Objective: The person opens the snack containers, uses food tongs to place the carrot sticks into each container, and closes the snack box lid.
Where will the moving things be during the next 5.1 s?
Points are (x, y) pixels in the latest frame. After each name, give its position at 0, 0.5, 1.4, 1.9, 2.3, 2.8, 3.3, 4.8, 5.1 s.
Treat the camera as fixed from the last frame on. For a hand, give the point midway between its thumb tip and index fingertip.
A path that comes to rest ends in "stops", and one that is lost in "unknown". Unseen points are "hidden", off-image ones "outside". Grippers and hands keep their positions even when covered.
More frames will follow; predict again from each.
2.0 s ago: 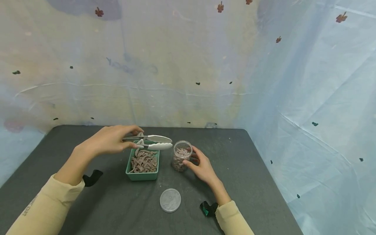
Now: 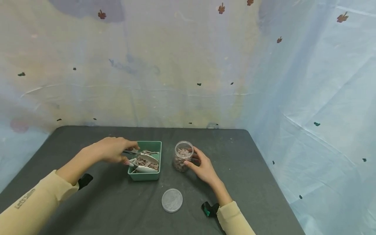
metal tongs with white tips: (131, 158) (131, 157) (130, 154) (129, 150) (128, 146) (130, 142) (143, 136) (163, 141) (161, 139)
bunch of brownish snack sticks: (146, 164) (146, 163) (146, 159) (146, 155) (146, 150) (149, 145) (163, 138) (183, 150) (184, 152)
left hand: (133, 158) (133, 159) (129, 155) (127, 151) (125, 147) (127, 142) (139, 136) (160, 141) (158, 138)

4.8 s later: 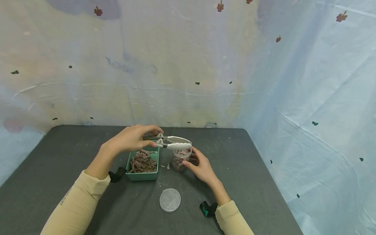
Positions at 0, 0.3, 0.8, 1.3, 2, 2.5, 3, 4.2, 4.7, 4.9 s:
metal tongs with white tips: (160, 140) (159, 139) (151, 137) (157, 142) (159, 140) (136, 132) (110, 133) (95, 156) (95, 161) (95, 161)
left hand: (158, 141) (155, 138) (147, 137) (154, 141) (156, 139) (134, 129) (106, 131) (91, 154) (91, 159) (91, 159)

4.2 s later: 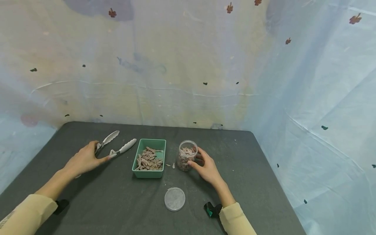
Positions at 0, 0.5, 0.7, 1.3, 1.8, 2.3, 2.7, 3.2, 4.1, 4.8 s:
round clear plastic lid: (175, 199) (175, 199) (175, 199) (175, 199) (175, 199) (175, 199) (175, 199) (175, 199) (175, 191) (180, 155)
left hand: (101, 150) (100, 155) (100, 155) (110, 132) (145, 144) (173, 176) (177, 197) (175, 203) (176, 196) (180, 157)

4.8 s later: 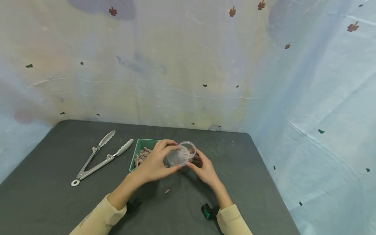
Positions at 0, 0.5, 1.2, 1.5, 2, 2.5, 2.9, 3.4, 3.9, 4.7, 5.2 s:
round clear plastic lid: (178, 156) (186, 148) stops
left hand: (179, 158) (186, 148) (188, 150) (187, 150) (187, 149) stops

